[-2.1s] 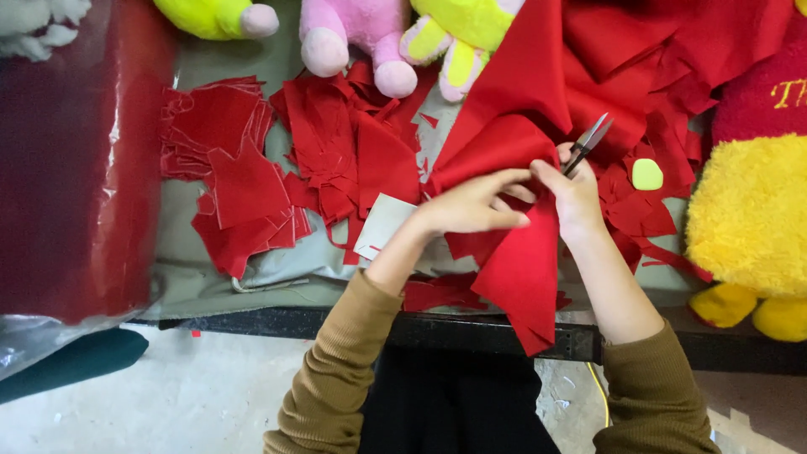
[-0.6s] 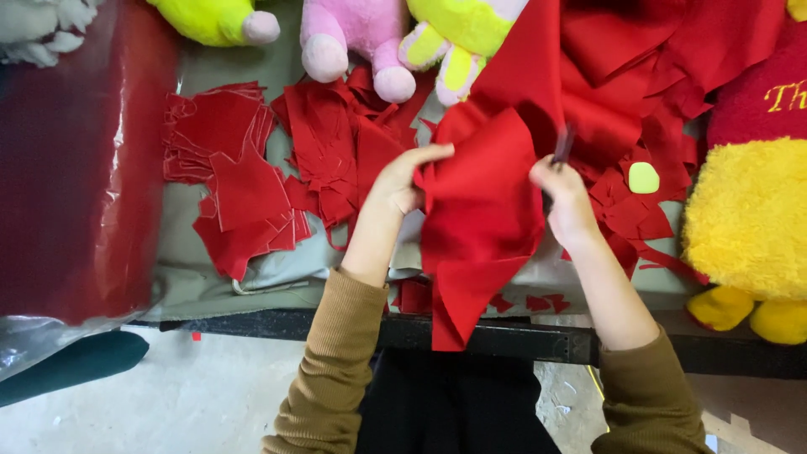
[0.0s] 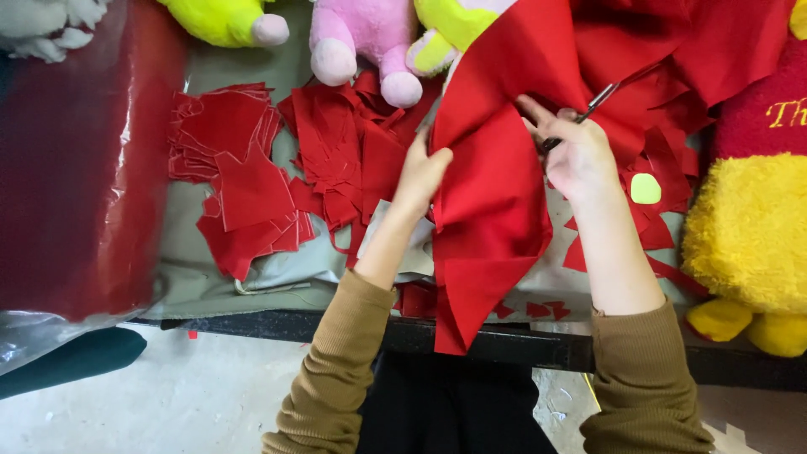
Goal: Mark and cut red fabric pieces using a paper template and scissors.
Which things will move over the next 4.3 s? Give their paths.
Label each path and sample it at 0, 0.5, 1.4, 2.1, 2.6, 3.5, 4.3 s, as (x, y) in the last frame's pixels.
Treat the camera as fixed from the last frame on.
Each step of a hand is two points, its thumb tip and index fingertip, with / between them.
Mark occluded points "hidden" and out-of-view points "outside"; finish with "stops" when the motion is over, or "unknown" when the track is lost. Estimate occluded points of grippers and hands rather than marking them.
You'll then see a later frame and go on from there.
long red fabric strip: (492, 170) (498, 162) (515, 145) (489, 133) (499, 137) (494, 152) (498, 144)
black-handled thread snips: (585, 112) (563, 125) (641, 90) (584, 83) (575, 127) (559, 125) (572, 104)
left hand: (452, 156)/(440, 118) (472, 136)/(471, 121) (469, 100)/(467, 108) (537, 231)/(514, 216) (502, 212)/(503, 188) (452, 134)/(417, 110) (467, 152)/(450, 118)
right hand: (540, 126)/(569, 127) (547, 65)/(528, 102) (568, 107)/(605, 104) (543, 105)/(579, 98) (519, 157)/(563, 145) (520, 129)/(544, 138) (549, 119)/(576, 104)

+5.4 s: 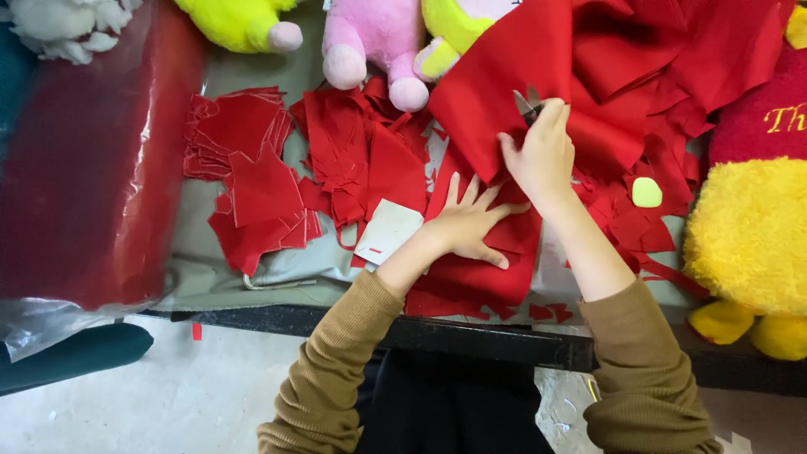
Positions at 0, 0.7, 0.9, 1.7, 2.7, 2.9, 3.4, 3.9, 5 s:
long red fabric strip: (504, 120) (484, 104) (487, 104) (499, 124) (497, 130) (531, 133) stops
black-handled thread snips: (531, 111) (482, 122) (461, 136) (593, 49) (512, 162) (529, 172) (546, 188) (554, 188) (554, 188)
white paper vest template: (391, 235) (391, 235) (391, 235) (391, 235) (391, 235) (391, 235) (402, 232) (448, 151) (483, 160)
yellow-green tailor's chalk: (646, 192) (646, 192) (646, 192) (646, 192) (646, 192) (646, 192) (646, 192) (645, 191) (668, 177)
left hand: (509, 270)/(521, 209) (514, 271)/(512, 204) (512, 271)/(509, 203) (504, 273)/(526, 209) (503, 264)/(507, 197) (450, 257)/(453, 193) (412, 222)/(412, 209) (402, 138)/(410, 127) (445, 154)/(425, 154)
right hand: (505, 141)/(541, 108) (457, 172)/(505, 121) (462, 169)/(484, 137) (594, 77)/(612, 46) (519, 173)/(521, 160) (538, 189)/(540, 172) (567, 187)/(574, 174) (627, 206)/(659, 191) (682, 173)/(667, 165)

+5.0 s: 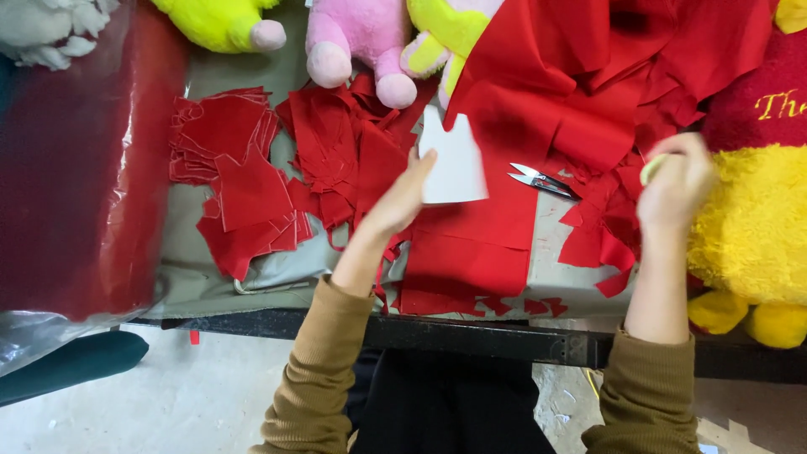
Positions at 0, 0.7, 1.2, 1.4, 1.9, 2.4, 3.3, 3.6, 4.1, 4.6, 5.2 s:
black-handled thread snips: (543, 182) (574, 183) (559, 177) (557, 176) (565, 176) (569, 181) (554, 185) (549, 198) (561, 197) (576, 168) (565, 177)
white paper vest template: (450, 159) (475, 169) (480, 177) (481, 177) (486, 178) (485, 181) (468, 199) (461, 193) (465, 189) (458, 188) (493, 150)
yellow-green tailor's chalk: (653, 168) (600, 192) (570, 193) (571, 197) (565, 207) (560, 217) stops
left hand: (431, 151)/(412, 151) (460, 173)/(451, 169) (468, 190)/(448, 157) (469, 189)/(449, 156) (494, 213)/(504, 193) (506, 214)/(500, 194) (474, 186)/(466, 173) (469, 178)/(462, 169) (473, 183)/(464, 171) (471, 183)/(454, 172) (514, 237)/(520, 232)
right hand: (668, 163)/(653, 155) (572, 197)/(586, 182) (544, 191)/(554, 182) (546, 197)/(554, 191) (533, 205)/(537, 197) (571, 200)/(586, 179) (579, 180)/(569, 173) (559, 203)/(554, 184) (567, 208)/(563, 189) (573, 183)/(582, 158) (536, 172)/(538, 175)

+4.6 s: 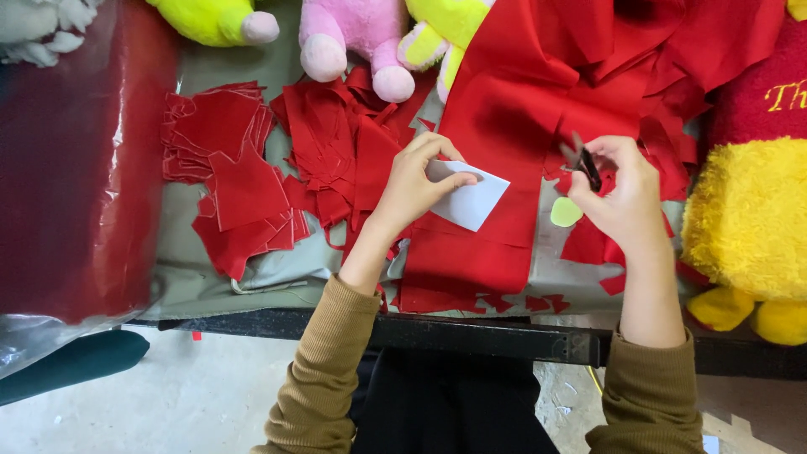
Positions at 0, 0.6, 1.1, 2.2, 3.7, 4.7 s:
black-handled thread snips: (584, 161) (572, 171) (524, 189) (493, 210) stops
white paper vest template: (469, 194) (500, 146) (455, 151) (442, 148) stops
left hand: (475, 178)/(458, 167) (520, 234)/(526, 229) (485, 166)/(477, 168) stops
right hand: (580, 177)/(590, 151) (542, 165)/(543, 169) (510, 194)/(502, 185) (491, 214)/(477, 207) (493, 213)/(488, 220) (493, 209)/(482, 209)

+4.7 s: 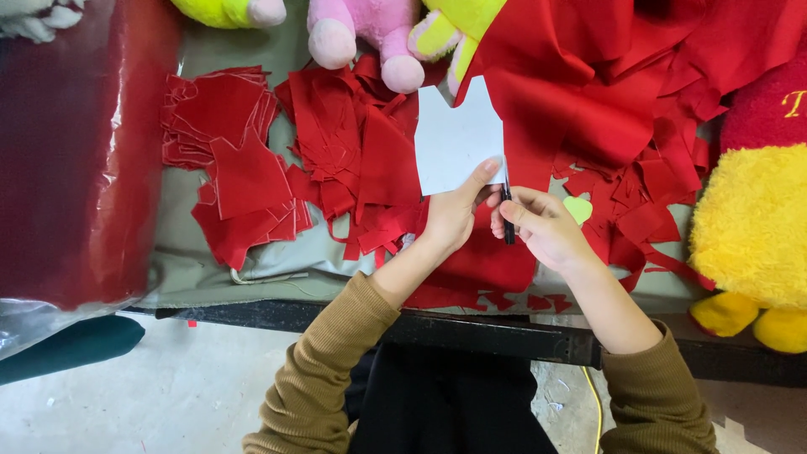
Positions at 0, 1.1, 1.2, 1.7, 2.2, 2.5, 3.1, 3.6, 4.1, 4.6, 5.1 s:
long red fabric strip: (530, 116) (530, 116) (530, 116) (530, 116) (514, 115) (517, 116) (506, 118) stops
black-handled thread snips: (507, 202) (584, 173) (584, 175) (599, 176) stops
white paper vest template: (459, 139) (474, 143) (481, 148) (501, 195) (503, 187) (500, 185) (494, 190) (488, 189) stops
left hand: (494, 158)/(492, 161) (501, 173)/(487, 149) (510, 170)/(501, 171) (463, 178)/(448, 106) (460, 206)/(457, 134) (464, 211)/(441, 125) (452, 189)/(459, 129) (455, 161)/(460, 123) (470, 210)/(483, 186) stops
right hand: (502, 204)/(491, 203) (585, 191)/(606, 159) (570, 184)/(586, 145) (539, 198)/(537, 187) (537, 191)/(544, 183) (534, 179)/(543, 171) (531, 185)/(529, 179) (524, 184)/(528, 179) (522, 186)/(529, 181) (523, 186)/(530, 184) (522, 188)/(532, 188)

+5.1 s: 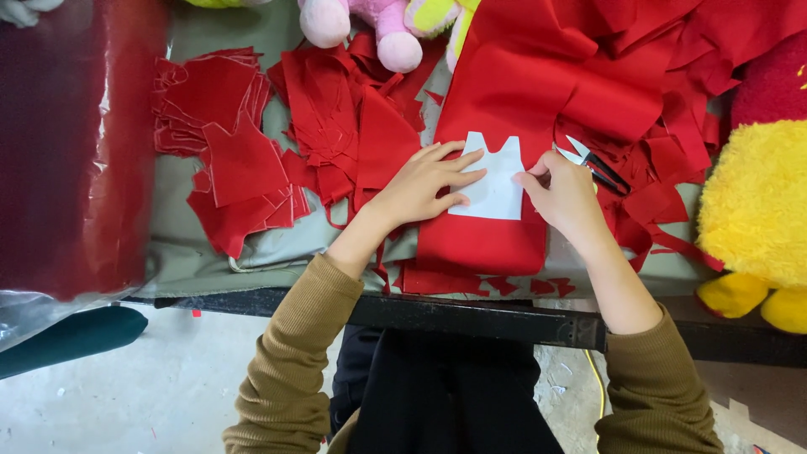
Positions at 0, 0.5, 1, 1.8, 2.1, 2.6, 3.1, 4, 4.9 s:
yellow-green tailor's chalk: (594, 188) (594, 188) (594, 188) (594, 188) (594, 188) (588, 191) (567, 173) (561, 176) (540, 198)
left hand: (472, 203)/(484, 175) (471, 203)/(485, 175) (471, 201)/(485, 174) (468, 200)/(484, 174) (468, 199)/(480, 176) (471, 196)/(493, 175) (505, 204)/(500, 168) (508, 200)/(513, 158) (507, 201)/(511, 163)
right hand: (522, 174)/(532, 174) (521, 175)/(533, 175) (522, 173)/(534, 173) (522, 173)/(533, 172) (561, 149)/(577, 138) (570, 199)/(573, 171) (556, 169)/(564, 155) (549, 172)/(551, 157) (525, 195)/(532, 192)

